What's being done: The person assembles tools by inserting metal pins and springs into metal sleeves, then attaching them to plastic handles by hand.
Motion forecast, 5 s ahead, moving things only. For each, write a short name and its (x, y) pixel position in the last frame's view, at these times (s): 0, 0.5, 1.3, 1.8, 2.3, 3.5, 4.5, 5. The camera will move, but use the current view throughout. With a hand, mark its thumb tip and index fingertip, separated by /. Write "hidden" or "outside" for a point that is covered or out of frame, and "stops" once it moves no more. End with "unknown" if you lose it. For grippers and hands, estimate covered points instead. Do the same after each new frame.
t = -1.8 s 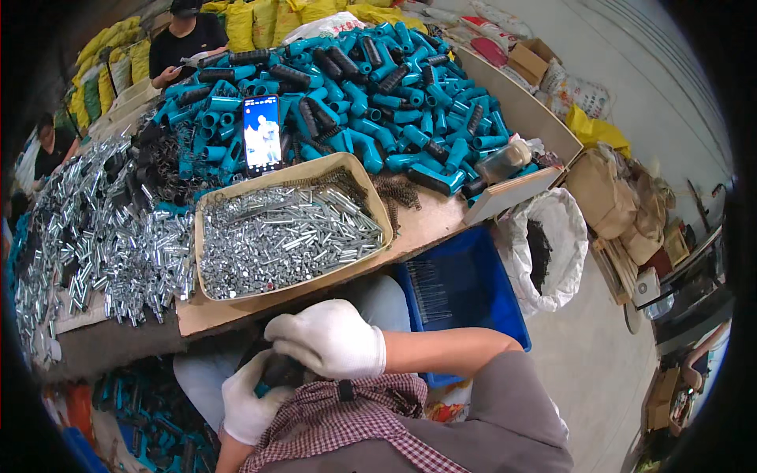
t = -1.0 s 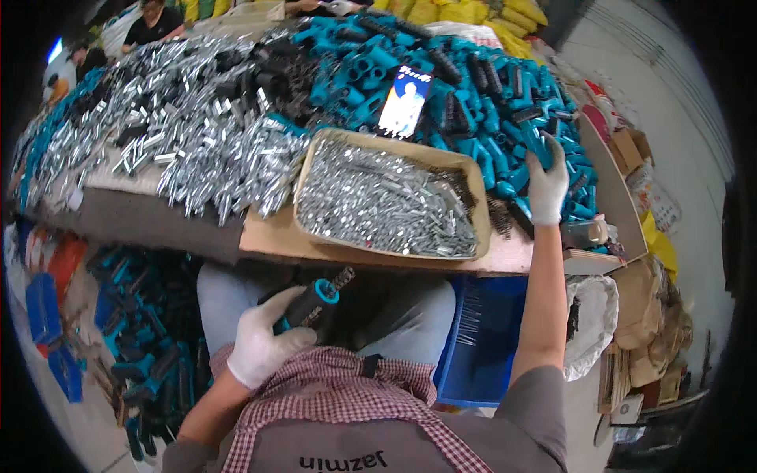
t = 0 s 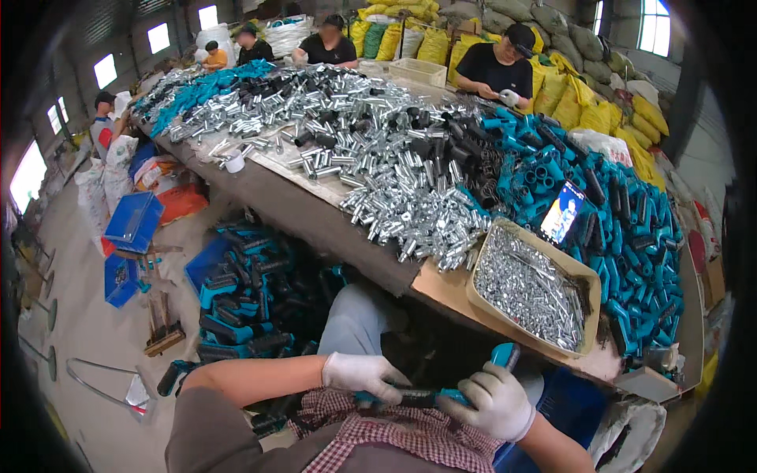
black and teal tool barrel with metal sleeve and spring: (410, 399) (422, 391) (411, 409) (437, 386) (415, 406) (459, 335) (406, 320) (416, 333)
teal angled plastic handle: (475, 390) (472, 401) (473, 393) (479, 397) (484, 402) (482, 393) (438, 365) (448, 385)
left hand: (399, 402)/(414, 384) (407, 406)/(416, 385) (407, 397)/(399, 413) (417, 398)/(427, 375) (413, 394)/(400, 408) (419, 335)/(419, 317) (382, 248)/(386, 263) (401, 270)/(399, 283)
right hand: (462, 405)/(442, 399) (458, 411)/(448, 385) (465, 429)/(442, 420) (462, 407)/(457, 379) (462, 427)/(439, 415) (487, 374)/(473, 343) (428, 362)/(429, 339) (449, 347)/(430, 338)

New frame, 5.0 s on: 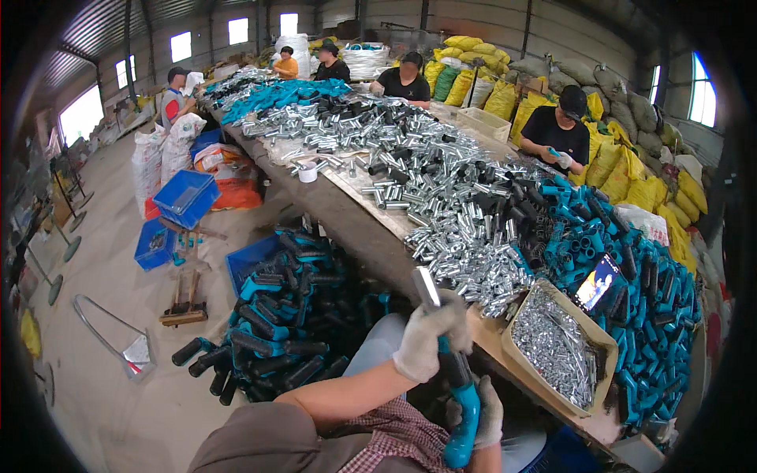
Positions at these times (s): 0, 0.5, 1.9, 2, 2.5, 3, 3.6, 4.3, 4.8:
black and teal tool barrel with metal sleeve and spring: (454, 367) (451, 365) (431, 345) (433, 359) (436, 356) (436, 361) (458, 411) (466, 409) (464, 422)
teal angled plastic handle: (467, 421) (452, 404) (464, 385) (454, 400) (451, 400) (446, 397) (445, 434) (503, 430) (491, 431)
small silver metal nozzle: hidden hidden hidden hidden hidden hidden hidden (433, 354) (423, 374)
left hand: (460, 307)/(455, 318) (456, 309)/(465, 302) (421, 280)/(418, 279) (427, 298)/(423, 289) (428, 283)/(447, 281) (442, 294)/(442, 301) (412, 252)/(411, 244) (433, 351)/(435, 347) (436, 385)/(443, 374)
right hand: (478, 385)/(461, 376) (440, 399)/(432, 390) (445, 432)/(486, 394) (442, 406)/(462, 380) (429, 402)/(452, 370) (429, 408)/(436, 368) (458, 397)/(456, 379) (444, 401)/(457, 374) (444, 412)/(446, 397)

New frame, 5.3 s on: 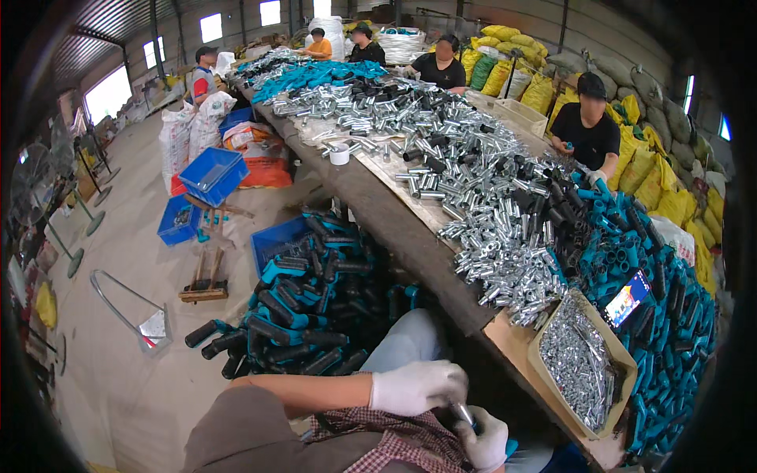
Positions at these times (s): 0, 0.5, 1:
small silver metal nozzle: (454, 404) (456, 393) (478, 410)
left hand: (448, 410)/(464, 399) (453, 400)/(456, 385) (470, 422)/(487, 398)
right hand: (459, 422)/(467, 409) (465, 423)/(475, 410) (480, 432)/(478, 419)

